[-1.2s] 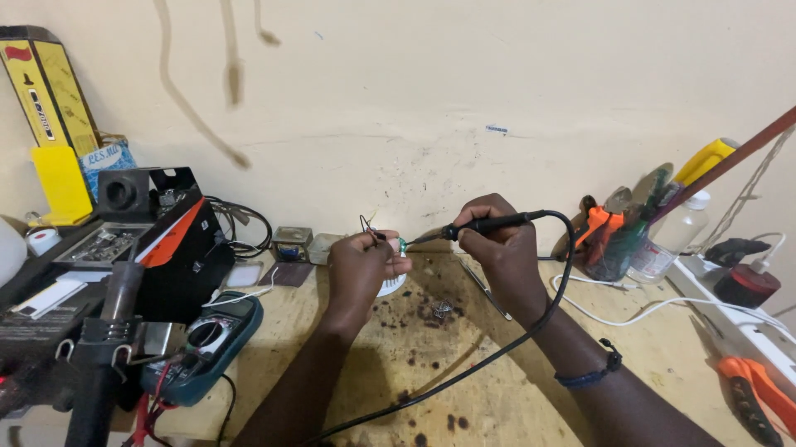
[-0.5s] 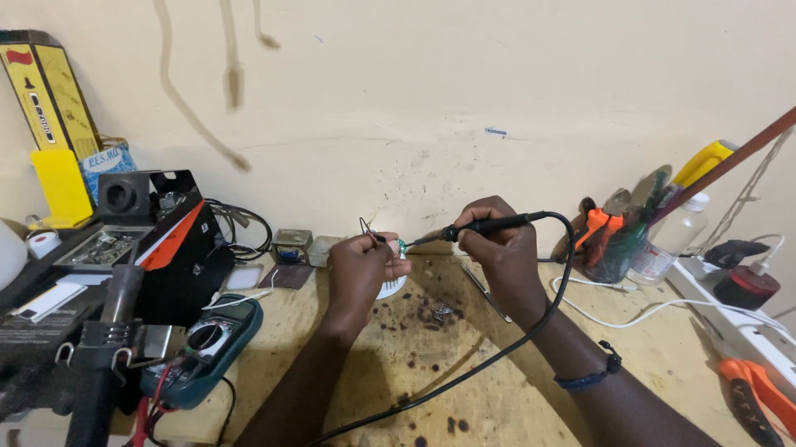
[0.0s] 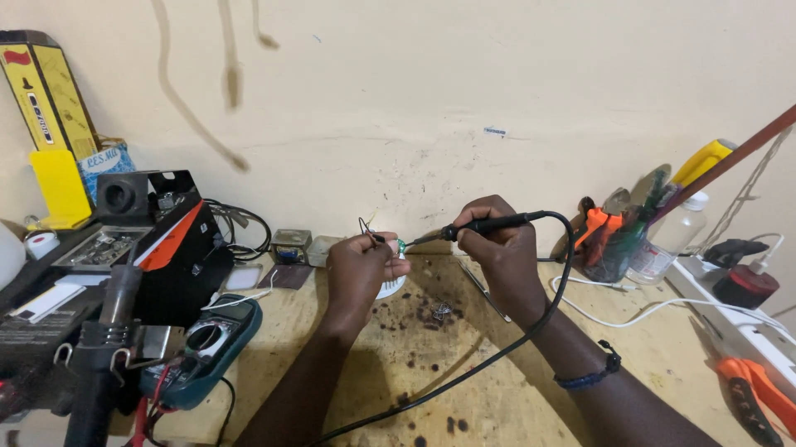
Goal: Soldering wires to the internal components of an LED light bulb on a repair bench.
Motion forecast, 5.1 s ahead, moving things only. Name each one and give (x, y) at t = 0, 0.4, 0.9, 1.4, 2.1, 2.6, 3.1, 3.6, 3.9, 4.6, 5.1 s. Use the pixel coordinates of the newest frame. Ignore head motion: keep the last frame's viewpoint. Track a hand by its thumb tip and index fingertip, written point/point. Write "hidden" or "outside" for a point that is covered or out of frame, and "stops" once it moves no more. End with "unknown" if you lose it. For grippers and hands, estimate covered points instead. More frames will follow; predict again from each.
right hand: (457, 235)/(456, 226) (457, 234)/(456, 225) (456, 235)/(454, 225) (456, 234)/(455, 223) (460, 239)/(455, 231) (460, 239)/(455, 233) (466, 220)/(466, 215) (444, 228)/(455, 218) stops

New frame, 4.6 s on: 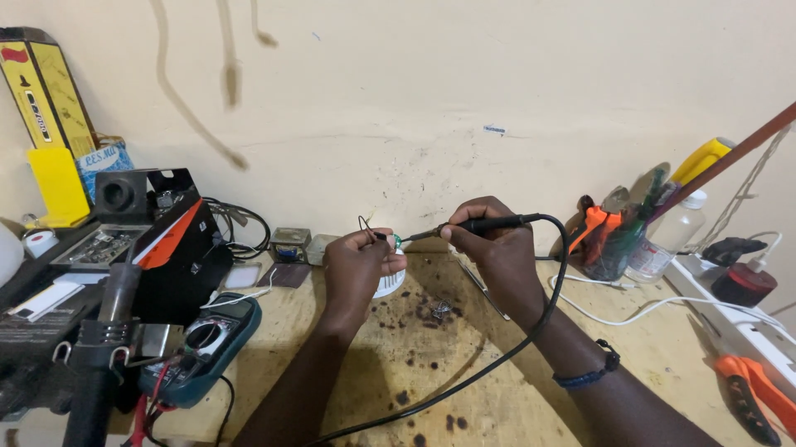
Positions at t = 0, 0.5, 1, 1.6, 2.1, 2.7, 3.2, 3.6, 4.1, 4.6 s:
right hand: (437, 230)/(449, 222) (440, 231)/(451, 223) (440, 231)/(451, 224) (441, 228)/(453, 221) (442, 230)/(452, 224) (439, 230)/(449, 224) (440, 230)/(450, 224) (440, 230)/(451, 223) (441, 230)/(451, 224) (446, 236)/(444, 241)

